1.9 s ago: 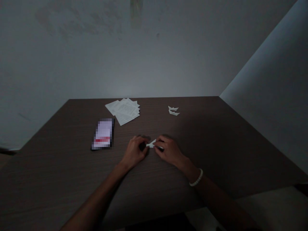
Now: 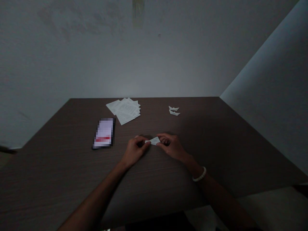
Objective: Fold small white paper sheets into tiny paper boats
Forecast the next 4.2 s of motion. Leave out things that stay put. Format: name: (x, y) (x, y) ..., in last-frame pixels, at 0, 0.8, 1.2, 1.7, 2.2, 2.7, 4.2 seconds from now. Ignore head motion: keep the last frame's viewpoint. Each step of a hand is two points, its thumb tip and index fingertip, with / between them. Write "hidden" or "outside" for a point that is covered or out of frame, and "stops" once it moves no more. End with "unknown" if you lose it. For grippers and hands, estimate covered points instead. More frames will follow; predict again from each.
small white folded paper: (154, 141) (153, 139) (156, 147) stops
left hand: (149, 142)/(150, 143) (148, 140)/(148, 141) (150, 144)/(151, 146) (149, 144)/(149, 147) (147, 145)/(151, 145) (148, 148)/(150, 148) (146, 149)/(148, 148)
right hand: (157, 144)/(156, 137) (159, 141)/(159, 140) (157, 144)/(156, 136) (157, 144)/(154, 142) (156, 147)/(151, 146) stops

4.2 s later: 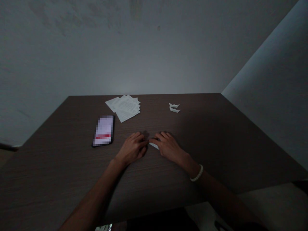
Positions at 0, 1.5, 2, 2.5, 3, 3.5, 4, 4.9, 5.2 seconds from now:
left hand: (146, 146)/(148, 145) (147, 147)/(145, 147) (149, 147)/(148, 149) (149, 147)/(155, 140) (151, 148)/(156, 140) (152, 149)/(153, 146) (152, 149)/(155, 147) (152, 151)/(159, 143) (152, 151)/(158, 144)
right hand: (159, 145)/(150, 142) (157, 140)/(158, 139) (158, 145)/(157, 140) (158, 145)/(155, 140) (159, 141)/(156, 136) (158, 141)/(157, 141) (159, 141)/(157, 143) (160, 140)/(158, 141) (160, 140)/(158, 140)

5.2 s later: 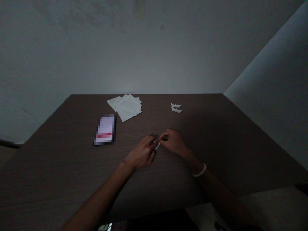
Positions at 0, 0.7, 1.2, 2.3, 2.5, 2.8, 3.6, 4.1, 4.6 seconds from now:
small white folded paper: (157, 146) (158, 145) (157, 146) (156, 146) (156, 144) (155, 143) (151, 142) (153, 139) (154, 144)
left hand: (154, 151)/(160, 144) (154, 151)/(159, 144) (154, 151)/(159, 143) (156, 150)/(154, 149) (154, 148)/(154, 147) (151, 145)/(154, 140) (148, 142)/(150, 137) (148, 136)/(148, 136) (152, 140)/(153, 139)
right hand: (161, 140)/(160, 140) (162, 140)/(161, 139) (161, 140)/(161, 139) (162, 144)/(160, 144) (161, 146)/(159, 144) (160, 143)/(158, 144) (157, 143)/(155, 145) (158, 142)/(155, 137) (157, 141)/(154, 139)

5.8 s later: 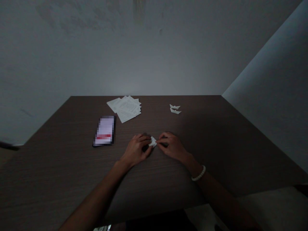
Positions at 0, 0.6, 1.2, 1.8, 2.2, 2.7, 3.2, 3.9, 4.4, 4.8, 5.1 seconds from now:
small white folded paper: (153, 142) (155, 144) (155, 144) (154, 142) (154, 144) (154, 144) (155, 147) (156, 148) (155, 146) stops
right hand: (159, 144)/(155, 143) (159, 141)/(157, 140) (157, 143)/(155, 142) (157, 143)/(157, 137) (157, 143)/(156, 138) (157, 142)/(159, 140) (156, 142)/(156, 142) (157, 143)/(157, 145) stops

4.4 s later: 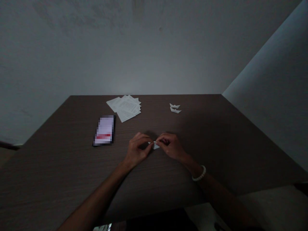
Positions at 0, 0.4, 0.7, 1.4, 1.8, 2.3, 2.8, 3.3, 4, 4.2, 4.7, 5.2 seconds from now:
right hand: (156, 142)/(157, 145) (156, 141)/(157, 145) (155, 141)/(156, 144) (156, 140)/(155, 143) (156, 140)/(157, 143) (156, 139)/(157, 142) (156, 139)/(157, 142) (155, 140)/(156, 143) (156, 140)/(156, 143) (157, 140)/(157, 142) (157, 141)/(156, 143) (157, 139)/(157, 138)

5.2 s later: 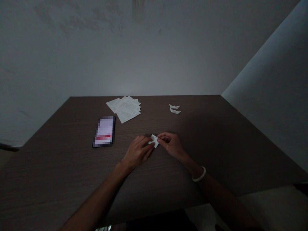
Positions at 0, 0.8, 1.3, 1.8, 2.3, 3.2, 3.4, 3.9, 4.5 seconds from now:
left hand: (152, 148)/(156, 145) (153, 148)/(157, 145) (153, 148)/(156, 144) (151, 145)/(151, 147) (152, 143)/(151, 145) (151, 143)/(152, 144) (151, 143)/(152, 144) (148, 143)/(150, 143) (151, 146)/(154, 146)
right hand: (157, 140)/(157, 139) (157, 146)/(156, 144) (158, 145)/(157, 144) (158, 144)/(159, 144) (158, 143)/(159, 145) (156, 142)/(159, 144) (156, 142)/(159, 143) (159, 146)/(153, 147) (160, 145)/(153, 147)

